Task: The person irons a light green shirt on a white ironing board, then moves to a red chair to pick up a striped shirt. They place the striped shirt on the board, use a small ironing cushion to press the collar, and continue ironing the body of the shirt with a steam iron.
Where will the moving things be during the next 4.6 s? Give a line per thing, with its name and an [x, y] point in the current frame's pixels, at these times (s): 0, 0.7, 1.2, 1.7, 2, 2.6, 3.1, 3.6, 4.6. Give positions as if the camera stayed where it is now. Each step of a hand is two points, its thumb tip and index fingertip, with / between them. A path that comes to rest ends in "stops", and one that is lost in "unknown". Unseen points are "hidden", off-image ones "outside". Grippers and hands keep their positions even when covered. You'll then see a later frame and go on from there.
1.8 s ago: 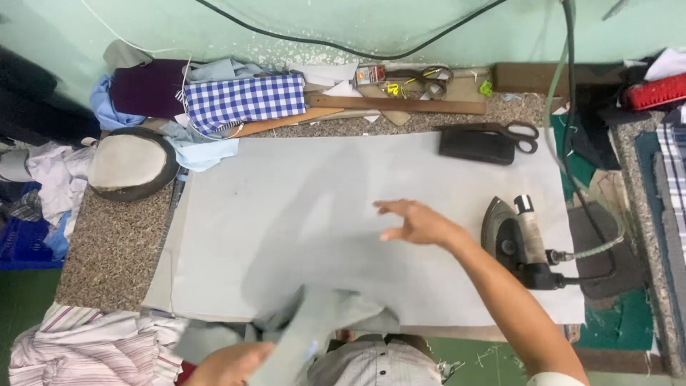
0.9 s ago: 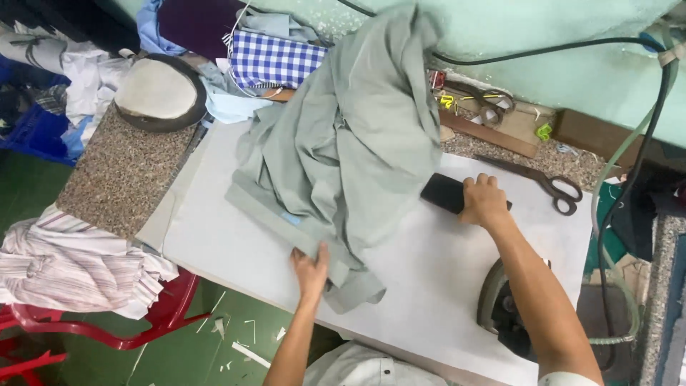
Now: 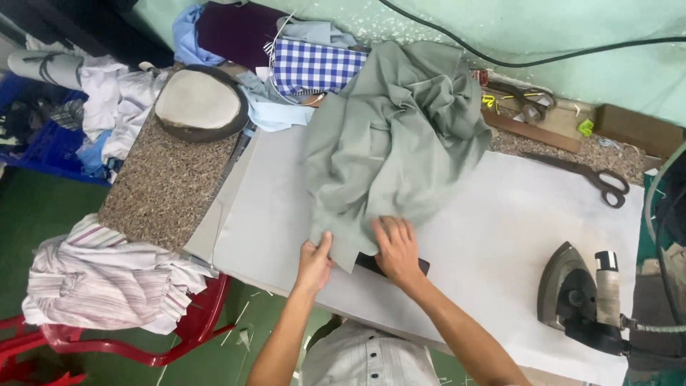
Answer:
black rectangular block: [391, 265] [391, 265] [391, 265] [436, 272] [448, 214] stops
steam iron: [579, 298] [579, 298] [579, 298] [579, 298] [579, 298] [581, 295] [470, 270] [389, 251] [391, 256]
left hand: [330, 229]/[334, 234] [319, 240]/[321, 236] [334, 243]/[338, 239] [318, 247]/[324, 249] [311, 254]/[313, 260] [397, 282]/[386, 266] [367, 280]/[351, 256] [369, 282]/[355, 256] [368, 283]/[343, 260]
right hand: [386, 242]/[373, 220] [399, 245]/[409, 220] [457, 238]/[480, 217] [426, 301]/[449, 280] [443, 245]/[460, 230] [604, 279]/[600, 274] [467, 282]/[481, 261] [375, 256]/[391, 239] [377, 257]/[393, 244]

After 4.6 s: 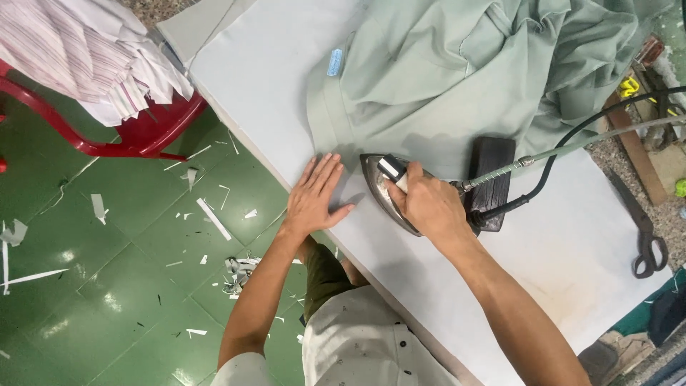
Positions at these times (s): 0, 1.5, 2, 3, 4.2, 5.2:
black rectangular block: [491, 182] [491, 182] [491, 182] [383, 171] [438, 216] [438, 216]
steam iron: [407, 193] outside outside hidden hidden hidden
left hand: [355, 204]/[345, 163] [366, 205]/[362, 166] [359, 201]/[361, 168] [344, 186]/[345, 152] [242, 194]/[238, 176] outside
right hand: [388, 185]/[412, 181] outside [540, 292]/[575, 290] [366, 189]/[379, 173] [345, 182]/[348, 170] outside

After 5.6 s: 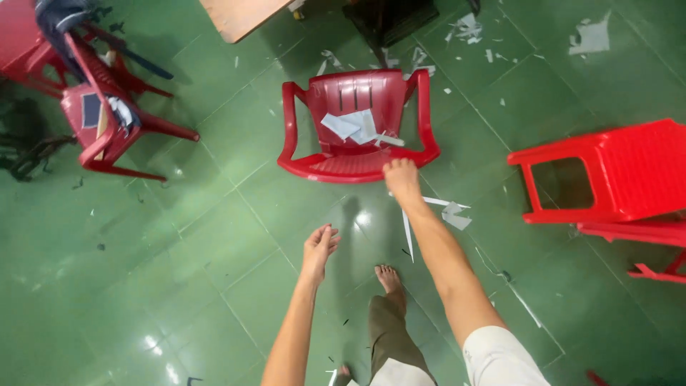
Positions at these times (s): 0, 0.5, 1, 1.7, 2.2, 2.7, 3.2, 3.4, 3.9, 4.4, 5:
red plastic armchair: [357, 127] [403, 234] outside outside stops
left hand: [328, 228]/[330, 225] [365, 272]/[348, 259] outside/[472, 383] outside outside outside outside outside outside outside outside
right hand: [388, 169]/[388, 169] [391, 302]/[392, 295] outside outside outside outside outside outside outside outside outside

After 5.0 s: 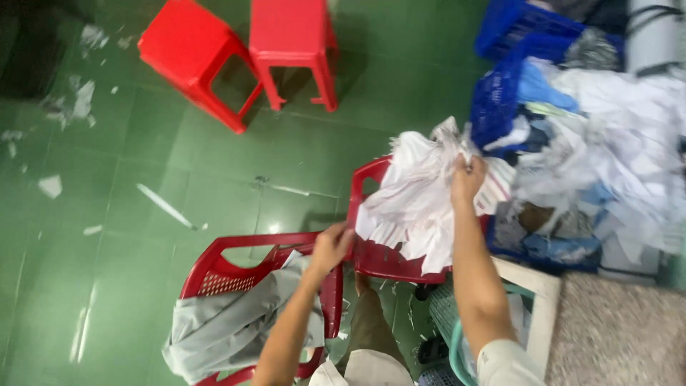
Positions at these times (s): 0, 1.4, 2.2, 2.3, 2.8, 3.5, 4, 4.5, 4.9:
striped short-sleeved shirt: [427, 195] outside outside outside outside outside outside outside outside
left hand: [354, 231]/[352, 223] outside outside outside outside outside outside outside outside
right hand: [462, 154]/[467, 157] outside outside outside outside outside outside outside outside

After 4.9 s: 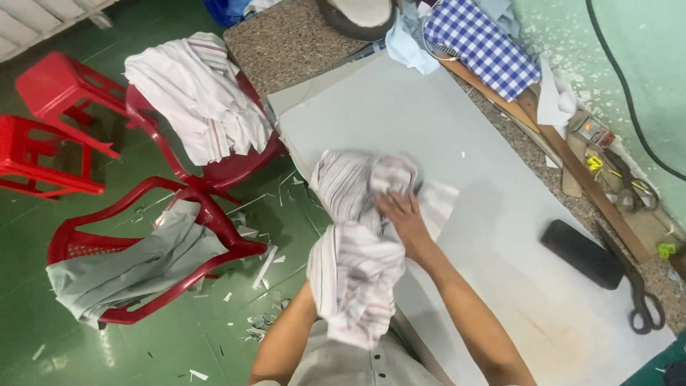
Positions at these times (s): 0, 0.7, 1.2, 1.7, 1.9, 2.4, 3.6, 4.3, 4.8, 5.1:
striped short-sleeved shirt: [364, 241] [394, 196] [412, 197] [436, 208] [433, 214] [429, 211] [437, 132] [413, 132] [420, 131] [457, 112]
round ironing cushion: [357, 13] [357, 13] [357, 13] [357, 13] [357, 13] [357, 13] [357, 13] [357, 13] outside outside
left hand: [345, 210]/[331, 190] [281, 122]/[278, 119] [332, 166]/[312, 138] [310, 121]/[303, 128] [319, 136]/[311, 141] [384, 158]/[394, 150] [353, 167]/[357, 164] [338, 40]/[336, 47] outside [323, 7]/[328, 0]
right hand: [391, 229]/[381, 196] [501, 179]/[522, 157] [492, 227]/[527, 231] [557, 279]/[565, 274] [528, 286]/[568, 299] [400, 240]/[421, 230] [372, 173]/[371, 160] [386, 167]/[386, 160] [395, 180]/[397, 188] [449, 130]/[447, 145]

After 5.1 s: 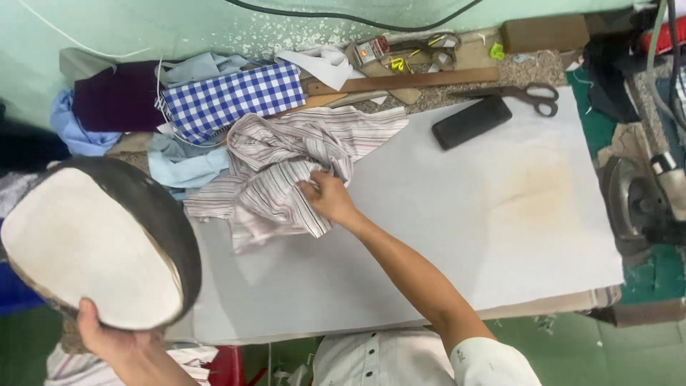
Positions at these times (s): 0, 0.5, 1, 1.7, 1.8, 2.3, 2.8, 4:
striped short-sleeved shirt: [289, 172] [304, 178] [284, 170] [306, 244] [309, 239] [307, 171] [330, 198] [243, 169]
round ironing cushion: [102, 247] [461, 265] [430, 261] [428, 287] [428, 287] [428, 287] [431, 286] [439, 307]
left hand: [93, 300]/[91, 270] [428, 275]/[405, 275] [208, 228]/[199, 239] [373, 258]/[372, 260] [348, 273]/[343, 256] [280, 270]/[285, 260] [343, 265]/[344, 263] [188, 278]/[181, 275]
right hand: [304, 188]/[316, 196] [482, 217]/[477, 219] [471, 241]/[477, 244] [400, 213]/[396, 212] [399, 187]/[395, 187] [443, 117]/[446, 78] [452, 249]/[465, 248] [362, 96]/[337, 84]

